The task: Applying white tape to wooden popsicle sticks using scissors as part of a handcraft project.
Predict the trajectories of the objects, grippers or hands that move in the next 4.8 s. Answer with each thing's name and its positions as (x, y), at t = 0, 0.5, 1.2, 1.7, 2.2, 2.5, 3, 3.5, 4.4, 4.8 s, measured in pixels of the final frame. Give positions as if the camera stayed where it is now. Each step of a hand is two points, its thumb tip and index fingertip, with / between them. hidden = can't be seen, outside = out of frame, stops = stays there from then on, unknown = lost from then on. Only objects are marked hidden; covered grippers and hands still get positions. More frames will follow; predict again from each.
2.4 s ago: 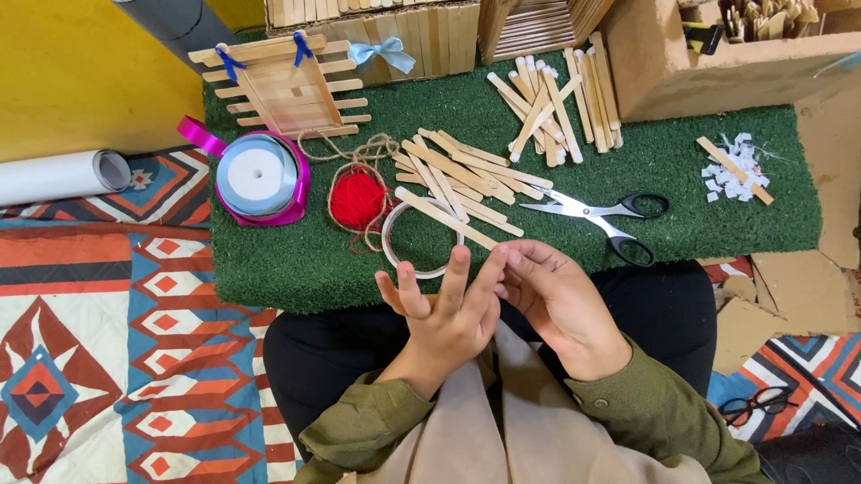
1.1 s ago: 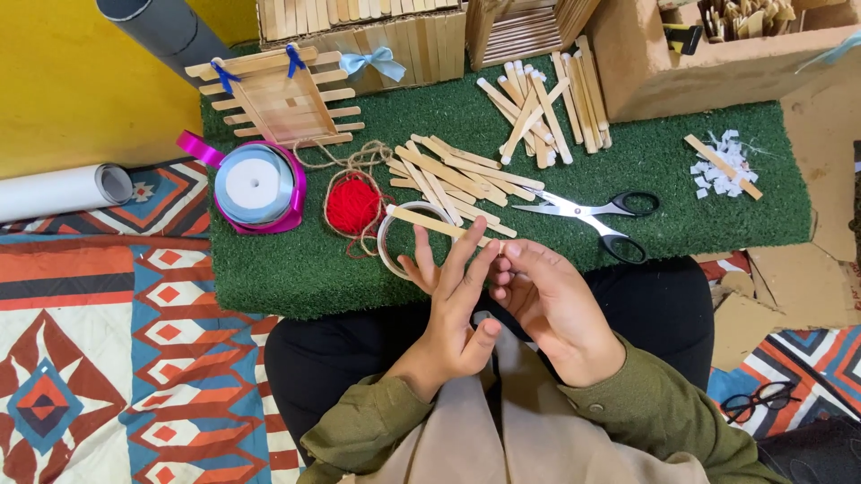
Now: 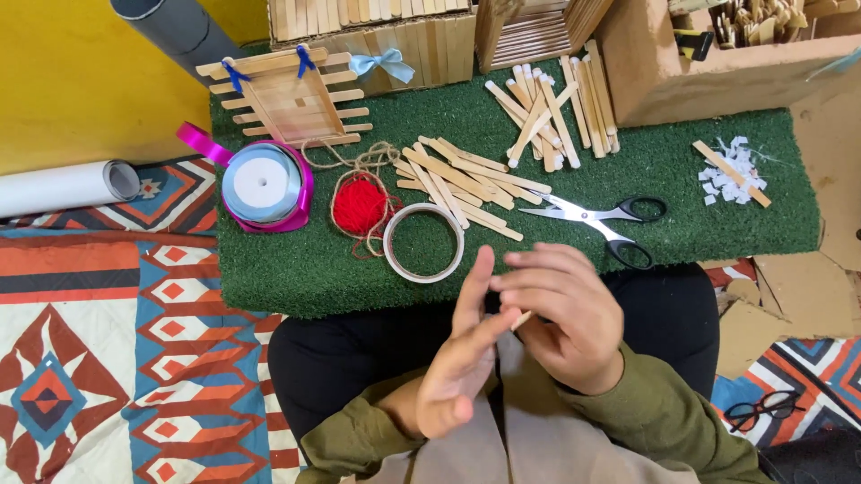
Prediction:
wooden popsicle stick: (525, 317) (525, 266) (510, 252) (515, 258) (519, 256) (508, 254) (506, 252) (522, 246) (548, 235) (507, 282)
left hand: (468, 400)/(518, 312) (441, 365)/(509, 253) (438, 329)/(516, 255) (450, 345)/(522, 258) (459, 329)/(529, 261) (448, 326)/(519, 257) (456, 330)/(514, 252) (465, 331)/(532, 263) (499, 338)/(503, 262) (507, 304)/(499, 288)
right hand: (504, 309)/(508, 299) (524, 278)/(522, 261) (516, 264)/(513, 244) (524, 264)/(513, 251) (525, 258)/(524, 256) (524, 266)/(515, 254) (516, 259)/(513, 250) (529, 258)/(529, 253) (552, 242)/(552, 238) (514, 284)/(510, 284)

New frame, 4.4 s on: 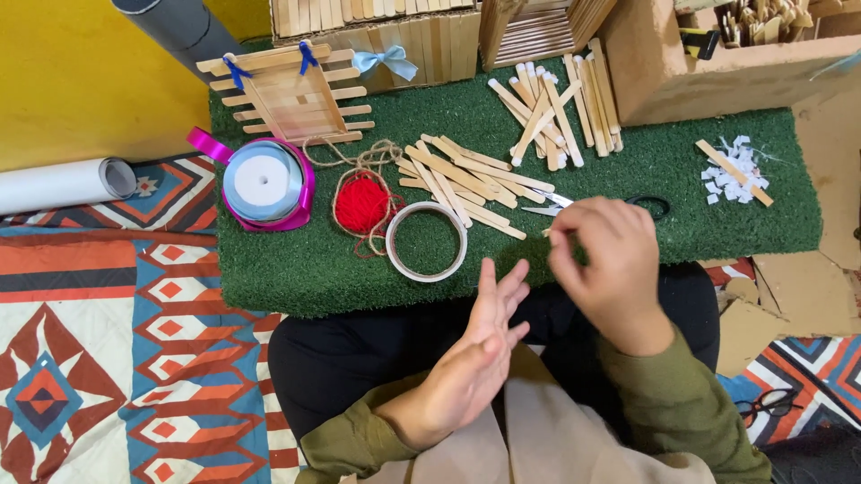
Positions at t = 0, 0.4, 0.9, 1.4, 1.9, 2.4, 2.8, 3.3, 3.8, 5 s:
white tape roll: (426, 242) (426, 242) (426, 242) (423, 240) (427, 258) (415, 264) (417, 273) (421, 278) (432, 279) (405, 242)
black-handled scissors: (562, 203) (562, 203) (562, 203) (562, 203) (562, 203) (562, 203) (582, 213) (612, 227) (617, 240) (472, 284)
wooden popsicle stick: (548, 233) (507, 280) (501, 294) (559, 201) (517, 139) (490, 123) (500, 129) stops
left hand: (500, 337)/(503, 260) (507, 302)/(499, 286) (480, 282)/(478, 292) (473, 270)/(439, 245) (442, 295)/(413, 225) (442, 302)/(427, 236) (434, 294)/(431, 251) (430, 291)/(420, 245) (436, 290)/(433, 255) (454, 293)/(449, 279)
right hand: (552, 239)/(552, 235) (514, 282)/(510, 282) (510, 297)/(505, 285) (566, 210)/(564, 205) (518, 130)/(520, 122) (505, 121)/(501, 115) (618, 234)/(607, 209) (663, 255)/(636, 214) (654, 279)/(657, 221) (521, 289)/(523, 257)

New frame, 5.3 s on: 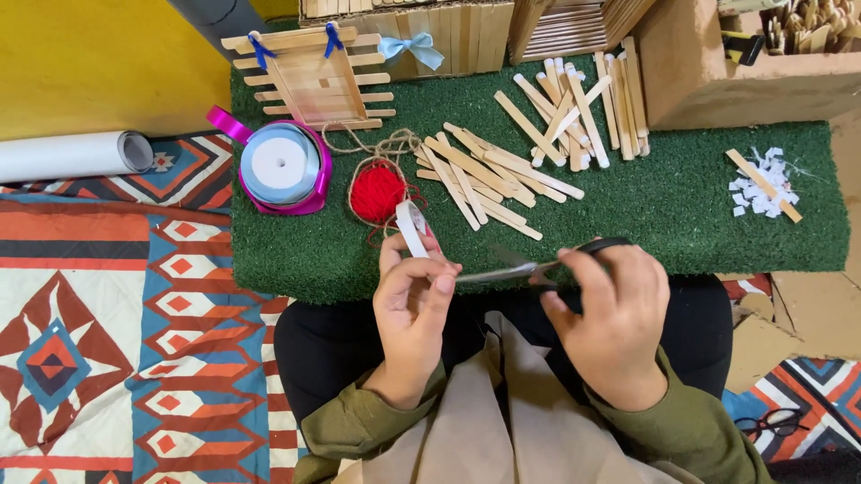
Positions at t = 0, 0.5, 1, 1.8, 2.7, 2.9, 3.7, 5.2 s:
white tape roll: (413, 234) (472, 245) (459, 252) (454, 262) (462, 293) (469, 302) (482, 304) (490, 321)
black-handled scissors: (533, 270) (578, 274) (749, 188) (808, 152) (546, 291) (542, 296) (531, 290) (590, 253)
left hand: (450, 277)/(450, 273) (514, 309)/(511, 302) (477, 292)/(468, 243) (456, 280)/(452, 240) (465, 296)/(470, 260) (471, 308)/(480, 269) (487, 317)/(498, 283) (491, 325)/(507, 294)
right hand: (548, 288)/(562, 252) (521, 317)/(547, 273) (706, 205)/(742, 186) (796, 195)/(822, 157) (574, 352)/(558, 290) (585, 346)/(561, 300) (582, 334)/(550, 298) (609, 317)/(603, 230)

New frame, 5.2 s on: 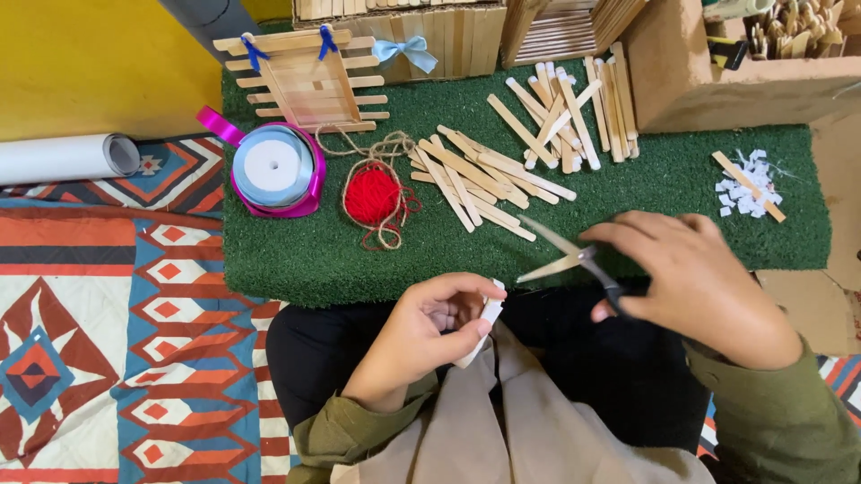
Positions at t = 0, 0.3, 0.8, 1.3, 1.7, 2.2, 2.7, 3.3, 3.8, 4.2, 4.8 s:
white tape roll: (483, 324) (473, 316) (495, 309) (500, 315) (384, 264) (405, 239) stops
black-handled scissors: (583, 255) (611, 226) stops
wooden popsicle stick: (486, 208) (486, 208) (486, 208) (486, 208) (485, 211) (575, 217) (443, 262) (450, 288) (459, 299) (471, 313) (476, 249)
left hand: (484, 328)/(500, 297) (476, 315)/(493, 281) (495, 315)/(511, 281) (509, 327)/(507, 267) (426, 274)/(410, 229) (459, 242)/(445, 208) (480, 263)/(482, 260) (491, 268)/(488, 273) (497, 271)/(493, 275) (500, 282)/(498, 282) (517, 286)/(489, 248)
right hand: (600, 318)/(593, 232) (656, 264)/(652, 212) (521, 296)/(517, 282) (517, 292)/(525, 295) (514, 228)/(515, 209) (587, 226)/(583, 205) (525, 265)/(523, 264) (512, 272)/(508, 278) (506, 272)/(506, 279) (506, 272)/(519, 279) (531, 267)/(533, 259)

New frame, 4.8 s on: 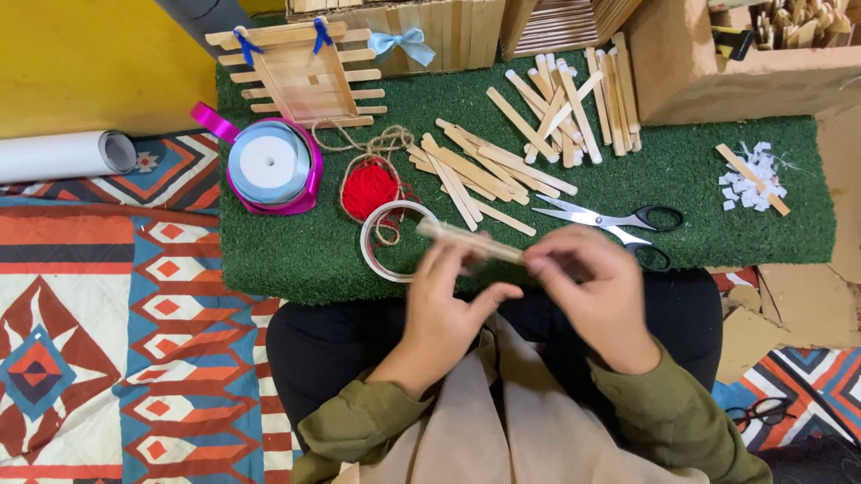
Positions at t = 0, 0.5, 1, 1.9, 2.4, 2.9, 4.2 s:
white tape roll: (401, 241) (399, 239) (422, 268) (481, 308) (490, 310) (494, 315) (492, 295)
black-handled scissors: (605, 221) (599, 219) (645, 238) (535, 305) (544, 306) (548, 309) (540, 301)
wooden popsicle stick: (474, 243) (522, 208) stops
left hand: (515, 280)/(487, 242) (438, 254)/(433, 215) (422, 276)/(416, 247) (484, 317)/(492, 286) (490, 323)/(498, 294) (492, 327)/(506, 300) (490, 317)/(502, 295)
right hand: (529, 261)/(531, 253) (619, 223)/(606, 209) (683, 267)/(669, 229) (570, 368)/(553, 310) (588, 338)/(560, 306) (576, 366)/(565, 305) (572, 342)/(561, 301)

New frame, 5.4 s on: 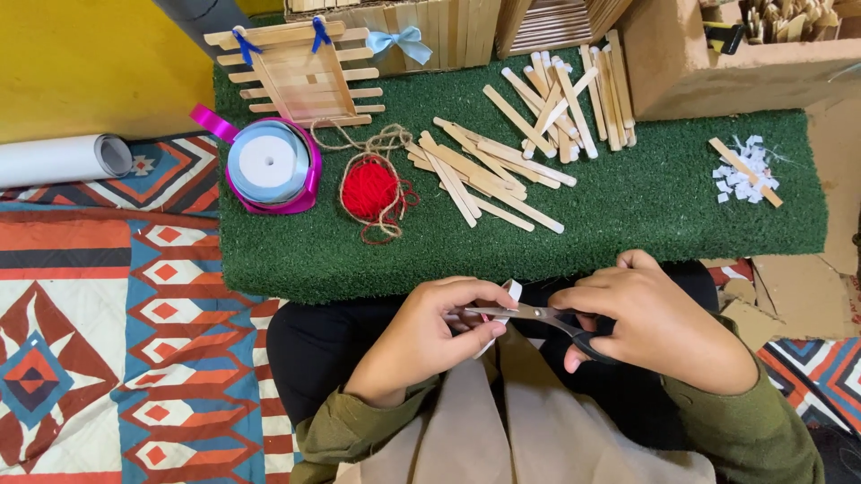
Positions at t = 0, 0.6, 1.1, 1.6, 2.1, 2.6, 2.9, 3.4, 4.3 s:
white tape roll: (499, 315) (498, 303) (499, 299) (499, 307) (479, 289) (495, 282) (501, 300) (388, 246) (455, 285)
black-handled scissors: (542, 313) (542, 307) (542, 303) (566, 285) (654, 216) (633, 202) stops
wooden popsicle stick: (519, 206) (519, 206) (519, 206) (519, 206) (519, 206) (519, 206) (519, 206) (515, 202) (509, 283)
left hand: (496, 331)/(509, 311) (493, 327)/(505, 292) (491, 328)/(510, 279) (493, 332)/(505, 313) (481, 289)/(487, 268) (500, 289)/(505, 268) (511, 303)/(516, 274) (375, 271)/(370, 241) (508, 310)/(508, 308)
right hand: (573, 368)/(557, 319) (579, 333)/(564, 305) (566, 338)/(565, 289) (571, 338)/(580, 260) (650, 266)/(684, 224) (512, 281)/(512, 272) (524, 282)/(527, 286) (559, 226)/(563, 208) (529, 267)/(526, 272)

